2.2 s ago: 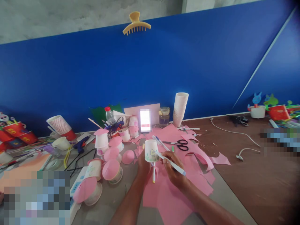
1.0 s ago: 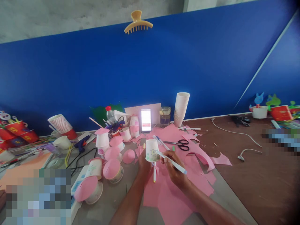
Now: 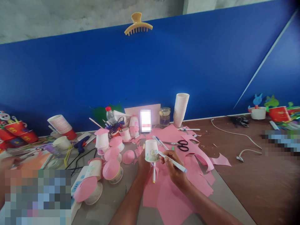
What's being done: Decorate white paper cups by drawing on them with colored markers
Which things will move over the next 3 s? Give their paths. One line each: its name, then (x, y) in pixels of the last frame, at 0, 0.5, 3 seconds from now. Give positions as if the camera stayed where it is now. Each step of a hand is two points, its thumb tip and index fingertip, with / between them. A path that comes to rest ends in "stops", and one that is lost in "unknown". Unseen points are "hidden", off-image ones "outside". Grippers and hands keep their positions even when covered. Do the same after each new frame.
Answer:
white paper cup with drawings: (152, 151) (150, 150) (137, 144)
white marker with pale lavender-blue end: (172, 162) (171, 164) (164, 172)
left hand: (155, 152)/(153, 158) (155, 151)/(151, 157) (145, 148)/(144, 153)
right hand: (167, 157)/(164, 157) (164, 160)/(161, 159) (160, 170)/(152, 163)

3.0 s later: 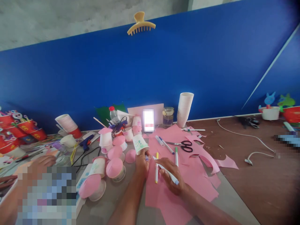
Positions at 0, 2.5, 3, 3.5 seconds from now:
white paper cup with drawings: (140, 144) hidden hidden (147, 146)
white marker with pale lavender-blue end: (167, 172) (161, 174) (162, 175) (164, 169)
right hand: (163, 171)/(155, 163) (155, 170)/(152, 173) (155, 170)/(154, 174) (159, 164)/(154, 163)

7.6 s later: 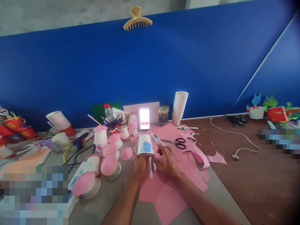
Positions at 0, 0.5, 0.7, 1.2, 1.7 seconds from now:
white paper cup with drawings: (145, 145) (155, 150) (156, 151) (152, 149) (141, 145)
left hand: (149, 149)/(148, 147) (155, 154)/(149, 144) (156, 156)/(147, 144) (158, 155)/(155, 151) (149, 148)/(145, 151)
right hand: (155, 155)/(156, 146) (165, 152)/(160, 150) (166, 151)/(162, 148) (159, 154)/(156, 146) (159, 153)/(155, 148)

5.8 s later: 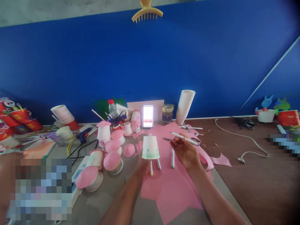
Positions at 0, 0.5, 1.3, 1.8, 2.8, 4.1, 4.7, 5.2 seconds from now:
white marker with dark blue end: (184, 138) (165, 153) (175, 153) (174, 156) (172, 159) stops
left hand: (157, 152)/(153, 153) (156, 150)/(154, 151) (151, 150)/(146, 138) (153, 150)/(154, 145) (154, 150)/(152, 151) stops
right hand: (181, 137)/(178, 136) (160, 158)/(160, 147) (174, 158)/(168, 145) (169, 153)/(164, 148) (167, 155)/(162, 152) (164, 156)/(161, 153) stops

